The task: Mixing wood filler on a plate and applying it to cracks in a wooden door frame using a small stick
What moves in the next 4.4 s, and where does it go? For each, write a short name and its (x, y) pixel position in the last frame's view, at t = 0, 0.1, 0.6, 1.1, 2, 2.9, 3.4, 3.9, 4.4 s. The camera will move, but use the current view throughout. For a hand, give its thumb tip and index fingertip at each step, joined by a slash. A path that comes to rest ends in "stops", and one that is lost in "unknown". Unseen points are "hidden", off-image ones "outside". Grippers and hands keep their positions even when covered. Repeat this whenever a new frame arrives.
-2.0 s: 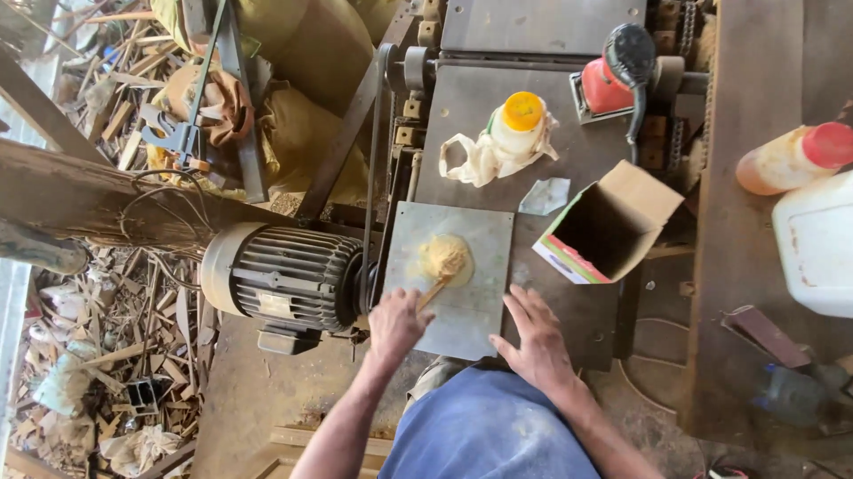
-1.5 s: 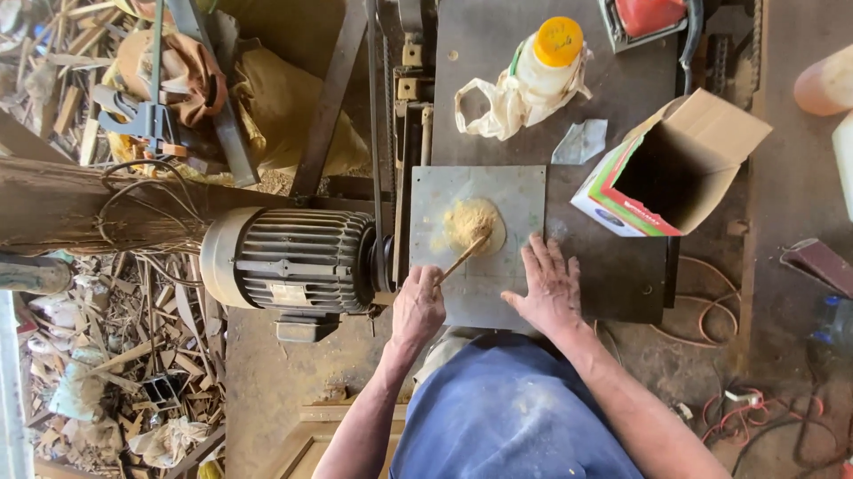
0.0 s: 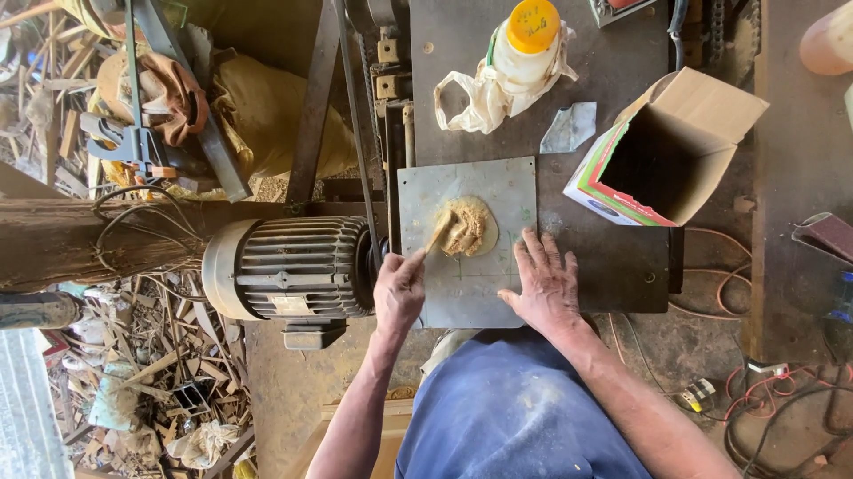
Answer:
small wooden stick: (437, 236) (446, 242) (442, 240) (448, 237) (452, 237) (466, 251) (453, 243) (430, 265) (436, 247)
left hand: (419, 265)/(425, 255) (426, 272)/(431, 260) (420, 264)/(427, 258) (429, 253)/(440, 245) (427, 258)/(437, 251) (456, 263)/(466, 254) (430, 259)/(442, 255) (401, 266)/(402, 267) (414, 244)/(411, 250)

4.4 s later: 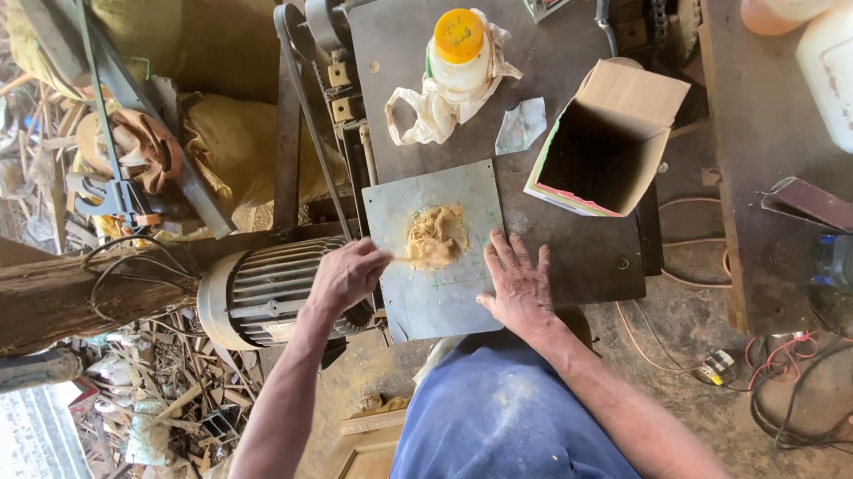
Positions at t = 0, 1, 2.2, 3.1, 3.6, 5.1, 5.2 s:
small wooden stick: (407, 259) (407, 257) (424, 240) (416, 274) (414, 255) (396, 246) (418, 250)
left hand: (384, 260)/(383, 266) (380, 272)/(385, 277) (402, 251)/(407, 255) (396, 290)/(394, 300) (396, 274)/(396, 274) (375, 265)/(384, 258) (401, 267)/(411, 261)

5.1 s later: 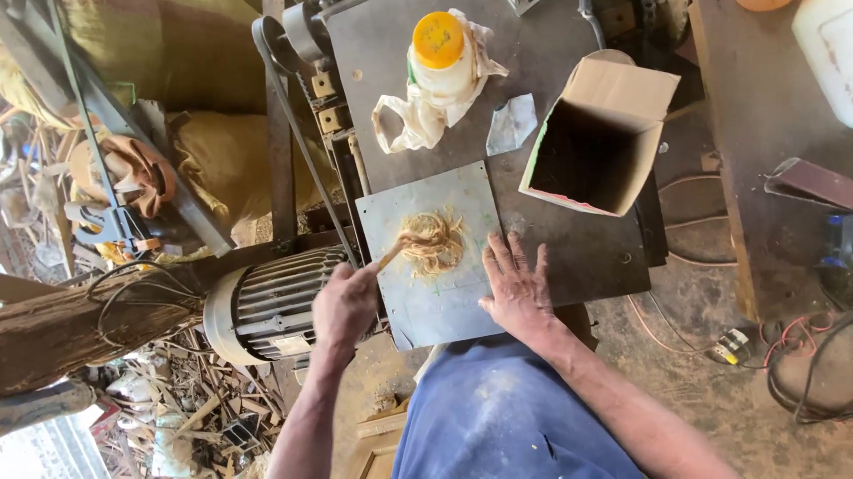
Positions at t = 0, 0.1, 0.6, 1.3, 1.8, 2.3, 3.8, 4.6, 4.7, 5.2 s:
small wooden stick: (391, 255) (412, 258) (395, 259) (387, 247) (393, 249) (411, 259) (411, 255) (422, 263) (417, 267) (425, 281)
left hand: (370, 276)/(379, 269) (397, 276)/(406, 270) (377, 279)/(387, 277) (366, 264)/(382, 260) (381, 266)/(389, 261) (389, 281)/(403, 270) (399, 271)/(404, 266) (407, 278)/(412, 281) (398, 283)/(405, 285) (405, 305)/(411, 302)

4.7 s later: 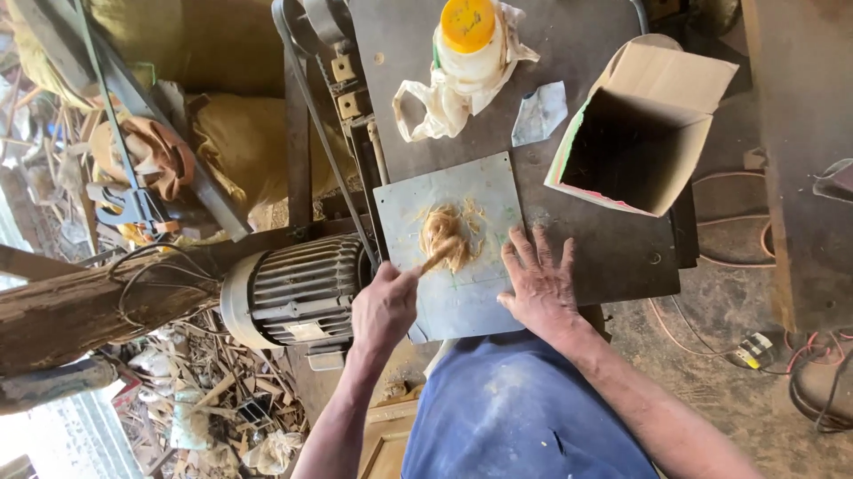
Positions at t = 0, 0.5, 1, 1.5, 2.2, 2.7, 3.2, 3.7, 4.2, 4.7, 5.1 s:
small wooden stick: (433, 261) (441, 276) (441, 247) (433, 264) (437, 269) (435, 273) (454, 277) (446, 264) (446, 260) (467, 260) (452, 239)
square grey metal plate: (453, 246) (453, 246) (453, 246) (453, 246) (453, 246) (453, 246) (488, 253) stops
left hand: (413, 277)/(420, 279) (420, 300)/(427, 297) (425, 270)/(434, 265) (416, 287)/(422, 287) (418, 292)/(422, 295) (428, 283)/(433, 295) (439, 294)/(446, 296) (429, 285)/(438, 282) (429, 272)/(439, 274) (452, 270)/(459, 274) (440, 252)/(446, 256)
right hand: (503, 298)/(507, 250) (500, 298)/(506, 249) (501, 301)/(505, 251) (501, 299)/(506, 249) (499, 300)/(504, 248) (512, 335)/(492, 272) (575, 315)/(545, 270) (587, 308)/(551, 270) stops

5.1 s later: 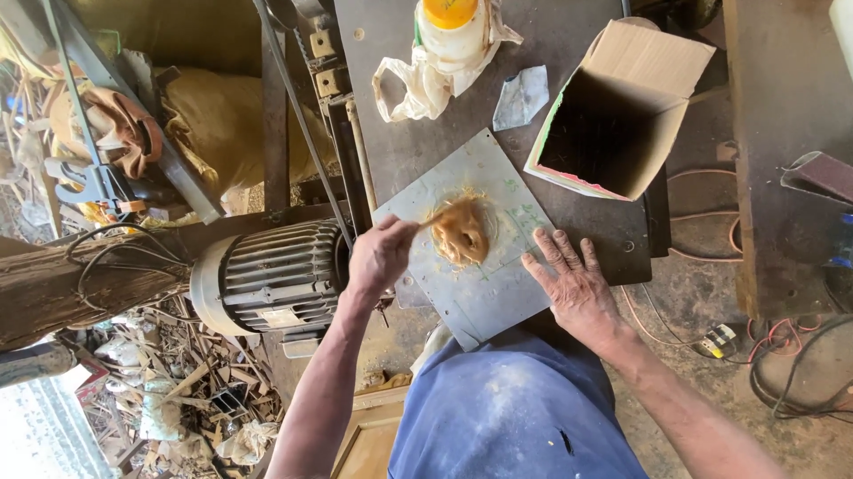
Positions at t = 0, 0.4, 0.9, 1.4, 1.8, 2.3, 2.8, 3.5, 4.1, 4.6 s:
small wooden stick: (431, 222) (428, 255) (425, 256) (416, 252) (416, 230) (427, 260) (429, 236) (455, 262) (467, 241) (481, 243)
left hand: (417, 235)/(423, 239) (411, 267)/(417, 271) (396, 272)/(400, 277) (398, 254)/(397, 267) (393, 233)/(391, 245) (412, 267)/(409, 279) (419, 248)/(420, 261) (454, 287)/(450, 282) (472, 271)/(477, 256) (504, 268)/(495, 256)
right hand: (560, 298)/(526, 256) (559, 298)/(525, 256) (560, 299)/(526, 256) (556, 300)/(525, 254) (557, 300)/(525, 256) (557, 300)/(524, 255) (554, 299)/(523, 254) (568, 290)/(533, 241) (585, 256)/(536, 220) (562, 265)/(544, 245)

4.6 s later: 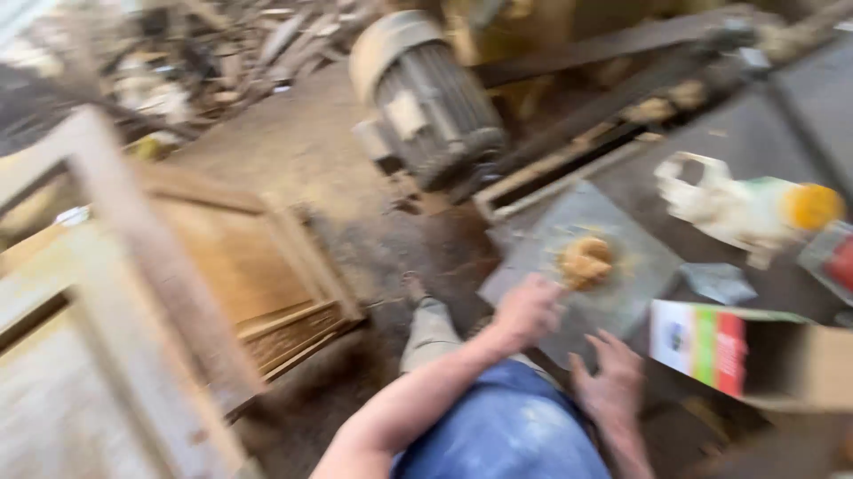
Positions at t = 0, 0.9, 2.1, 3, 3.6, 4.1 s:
wooden door panel: (73, 386) (73, 386) (73, 386) outside outside outside
left hand: (555, 311)/(561, 299) (187, 393)/(177, 379) (59, 411)/(50, 411) (130, 428)/(129, 429) outside outside
right hand: (574, 357)/(585, 337) (363, 314)/(359, 302) (208, 334)/(192, 341) (29, 141)/(43, 97) (257, 387)/(229, 352) (207, 447)/(187, 435)

